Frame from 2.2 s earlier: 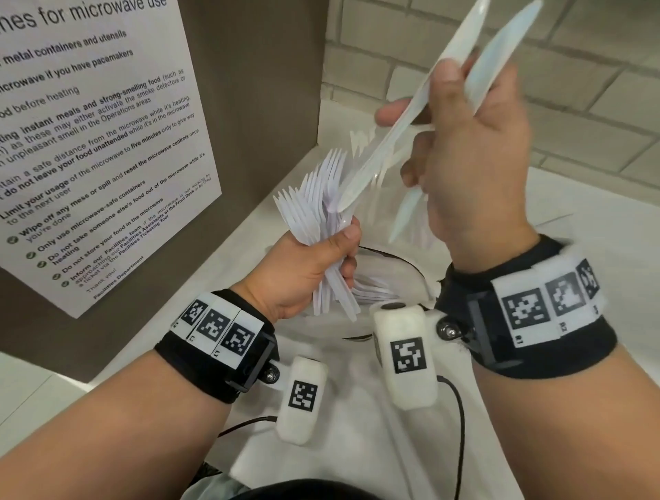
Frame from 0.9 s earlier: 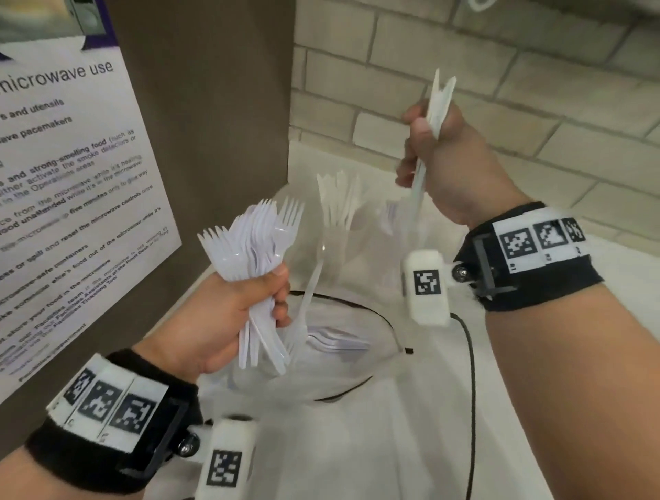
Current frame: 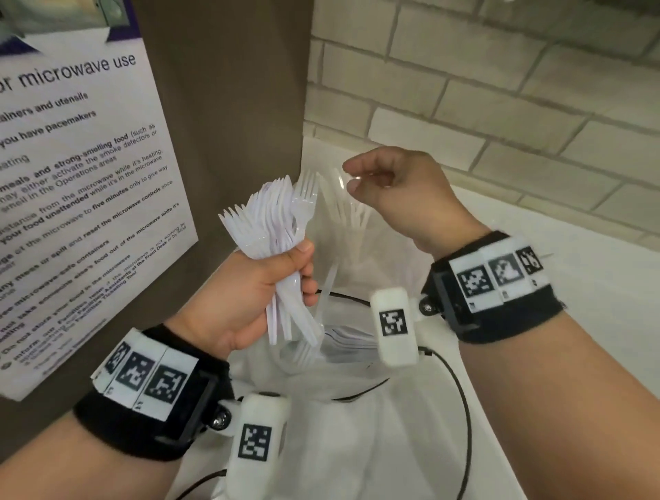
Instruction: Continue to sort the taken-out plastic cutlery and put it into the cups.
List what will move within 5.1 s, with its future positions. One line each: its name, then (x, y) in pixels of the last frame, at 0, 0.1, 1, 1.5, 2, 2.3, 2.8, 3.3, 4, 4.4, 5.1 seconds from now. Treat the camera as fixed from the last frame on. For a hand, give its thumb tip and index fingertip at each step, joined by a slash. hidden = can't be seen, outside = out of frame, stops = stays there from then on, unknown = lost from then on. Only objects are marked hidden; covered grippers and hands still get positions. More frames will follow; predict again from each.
bunch of white plastic spoons: (278, 253) (282, 258) (304, 276) (312, 283) (306, 257) (307, 255) (322, 268) (327, 268) (329, 286) (335, 300) (344, 246)
bunch of white plastic forks: (280, 239) (283, 246) (327, 265) (342, 292) (393, 251) (356, 247) (380, 261) (391, 266) (412, 274) (404, 267) (516, 181)
left hand: (316, 243)/(311, 254) (321, 251)/(320, 258) (343, 284)/(360, 275) (374, 314)/(371, 288) (334, 255)/(320, 247) (357, 278)/(332, 248) (360, 285)/(367, 263) (353, 255)/(366, 264) (328, 255)/(365, 290) (370, 286)/(380, 302) (370, 238)/(371, 255)
right hand: (349, 179)/(345, 165) (337, 190)/(336, 186) (281, 265)/(326, 260) (357, 227)/(355, 242) (323, 227)/(355, 233) (307, 249)/(345, 249) (353, 238)/(356, 240) (362, 242)/(346, 223) (352, 240)/(351, 205) (352, 238)/(358, 240) (485, 170)/(505, 152)

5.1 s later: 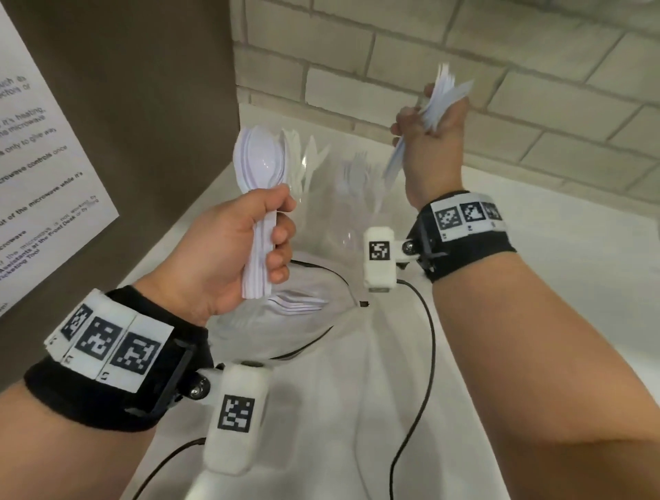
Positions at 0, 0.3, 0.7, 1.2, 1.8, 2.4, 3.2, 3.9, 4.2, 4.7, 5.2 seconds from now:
bunch of white plastic spoons: (260, 201) (263, 202) (268, 211) (278, 219) (294, 245) (330, 231) (466, 194) (451, 217) (445, 228) stops
bunch of white plastic forks: (423, 124) (370, 180) (357, 199) stops
clear zip bag: (289, 311) (289, 311) (289, 311) (289, 311) (289, 311) (289, 311) (289, 311) (289, 311) (289, 311) (289, 311) (268, 306)
bunch of mixed white plastic cutlery: (295, 303) (295, 303) (295, 303) (295, 303) (295, 303) (295, 303) (295, 303) (295, 303) (295, 303) (295, 303) (268, 311)
single white plastic fork: hidden hidden hidden hidden hidden hidden hidden (249, 295) (249, 299) (252, 223) hidden
left hand: (286, 191)/(290, 209) (288, 194)/(292, 210) (293, 199)/(296, 217) (288, 226)/(316, 234) (313, 280)/(341, 272) (349, 266)/(330, 287) (303, 264)/(300, 260) (240, 256)/(270, 269) (238, 299)/(232, 282) (225, 283)/(236, 259) (218, 306)/(261, 245)
right hand: (407, 122)/(426, 103) (360, 161)/(380, 154) (367, 156)/(374, 149) (373, 137)/(360, 125) (313, 243)/(288, 177) (311, 198)/(318, 171) (472, 152)/(486, 145) (384, 163)/(385, 162) (264, 287)/(237, 268) (269, 240)/(263, 237) (269, 328)/(281, 274)

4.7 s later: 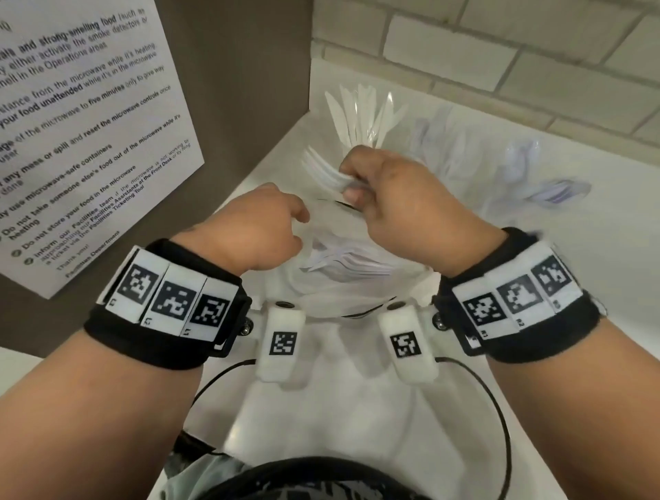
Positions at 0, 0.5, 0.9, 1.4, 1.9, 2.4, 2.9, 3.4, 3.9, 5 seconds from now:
clear zip bag: (340, 268) (342, 262) (340, 262) (342, 268) (340, 259) (356, 260) (343, 256) (341, 253) (361, 259) (361, 259)
bunch of mixed white plastic cutlery: (349, 263) (334, 270) (330, 267) (330, 268) (333, 258) (337, 273) (342, 252) (383, 197) (363, 211) (407, 122)
left hand: (299, 236)/(308, 215) (291, 257)/(333, 202) (284, 256)/(322, 200) (286, 304)/(325, 220) (279, 276)/(313, 210) (310, 268)/(331, 199) (284, 249)/(321, 208) (277, 252)/(319, 199) (309, 234)/(329, 196) (354, 177)/(386, 173)
right hand: (350, 194)/(344, 191) (334, 286)/(347, 235) (336, 284)/(344, 249) (347, 279)/(353, 254) (342, 272)/(348, 246) (342, 288)/(345, 265) (346, 274)/(349, 255) (352, 218)/(352, 211) (332, 241)/(338, 224) (356, 153)/(363, 137)

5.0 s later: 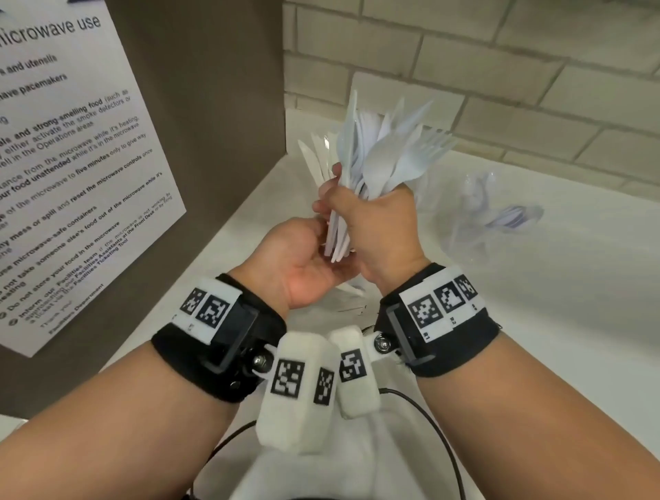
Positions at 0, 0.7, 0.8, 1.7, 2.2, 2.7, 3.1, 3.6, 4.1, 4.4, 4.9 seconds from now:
bunch of mixed white plastic cutlery: (366, 170) (310, 195) (306, 198) (302, 187) (276, 198) (294, 215) (293, 211) (296, 214) (302, 216) (306, 221) (305, 205)
white plastic knives: hidden hidden hidden hidden (298, 161) (344, 162) (367, 189) (356, 207) (385, 155) (365, 174) (345, 163)
left hand: (325, 218)/(355, 212) (331, 171)/(319, 138) (320, 163)/(308, 134) (360, 219)/(348, 201) (306, 233)/(313, 204) (320, 250)/(332, 232) (320, 248)/(327, 226) (323, 240)/(332, 221) (324, 252)/(328, 240) (344, 245)/(333, 230) (357, 222)/(328, 195)
right hand: (324, 198)/(328, 184) (295, 242)/(307, 212) (287, 254)/(307, 225) (292, 239)/(294, 221) (344, 150)/(341, 164) (378, 124)/(367, 126) (338, 168)/(340, 163) (334, 188)/(333, 189) (378, 102)/(372, 114) (331, 147)/(324, 155) (289, 184)/(303, 142)

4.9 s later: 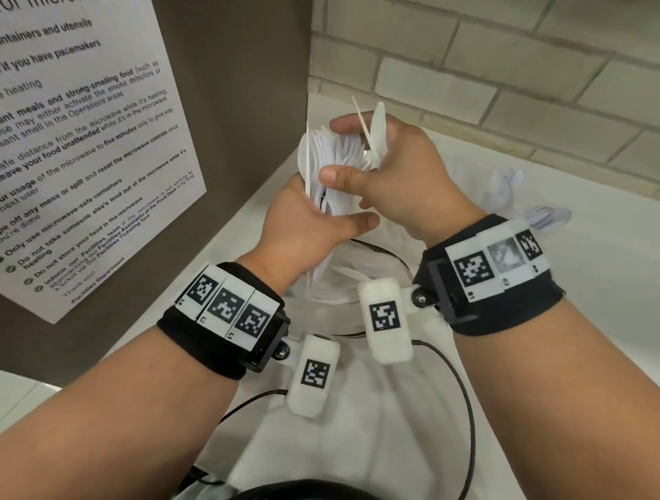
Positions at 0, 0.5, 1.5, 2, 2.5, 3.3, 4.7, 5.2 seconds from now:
bunch of mixed white plastic cutlery: (330, 191) (330, 191) (335, 207) (335, 215) (300, 193) (309, 189) (321, 192) (324, 191)
white plastic knives: (376, 149) (400, 130) (458, 99) (390, 166) (439, 82) (357, 153) (357, 153) hidden
bunch of white plastic forks: hidden hidden hidden hidden (287, 178) (298, 175) (412, 148) (389, 174)
left hand: (382, 212)/(353, 182) (353, 210)/(337, 184) (357, 213)/(355, 198) (377, 219)/(371, 216) (324, 193)/(327, 189) (335, 198)/(340, 192) (345, 184)/(345, 193) (360, 210)/(334, 173)
right hand: (316, 168)/(333, 125) (342, 116)/(347, 106) (466, 38)/(445, 57) (328, 164)/(344, 166) (427, 76)/(417, 66) (361, 100)/(357, 90) (385, 125)/(401, 112) (349, 169)/(353, 154)

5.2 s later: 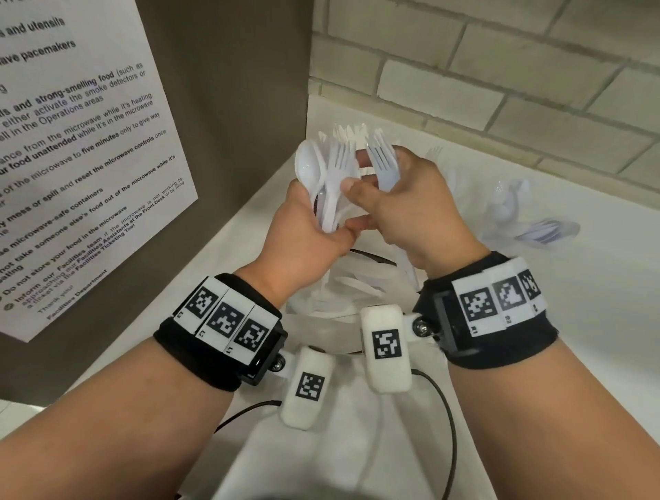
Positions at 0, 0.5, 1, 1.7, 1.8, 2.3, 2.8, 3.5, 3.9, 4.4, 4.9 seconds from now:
bunch of mixed white plastic cutlery: (320, 201) (326, 201) (331, 204) (325, 195) (323, 196) (328, 197) (328, 196) (342, 201) (350, 206) (354, 208) (357, 208)
bunch of white plastic forks: (388, 186) (394, 189) (388, 190) (384, 196) (381, 196) (388, 208) (399, 187) (411, 161) (403, 156) (423, 148) (434, 159)
left hand: (358, 222)/(331, 181) (380, 221)/(349, 176) (383, 219)/(352, 181) (350, 191)/(350, 174) (347, 189)/(348, 173) (343, 196)/(341, 192) (345, 198)/(341, 191) (346, 196)/(358, 203) (362, 211)/(367, 219) (365, 215)/(371, 223) (369, 215)/(372, 219)
right hand: (346, 180)/(350, 164) (365, 159)/(367, 159) (340, 173)/(354, 160) (359, 175)/(365, 173) (361, 176)/(365, 174) (379, 174)/(371, 185) (349, 164)/(373, 161) (383, 155)/(384, 141) (381, 145)/(380, 142) (402, 134)/(400, 133) (393, 140)/(407, 142)

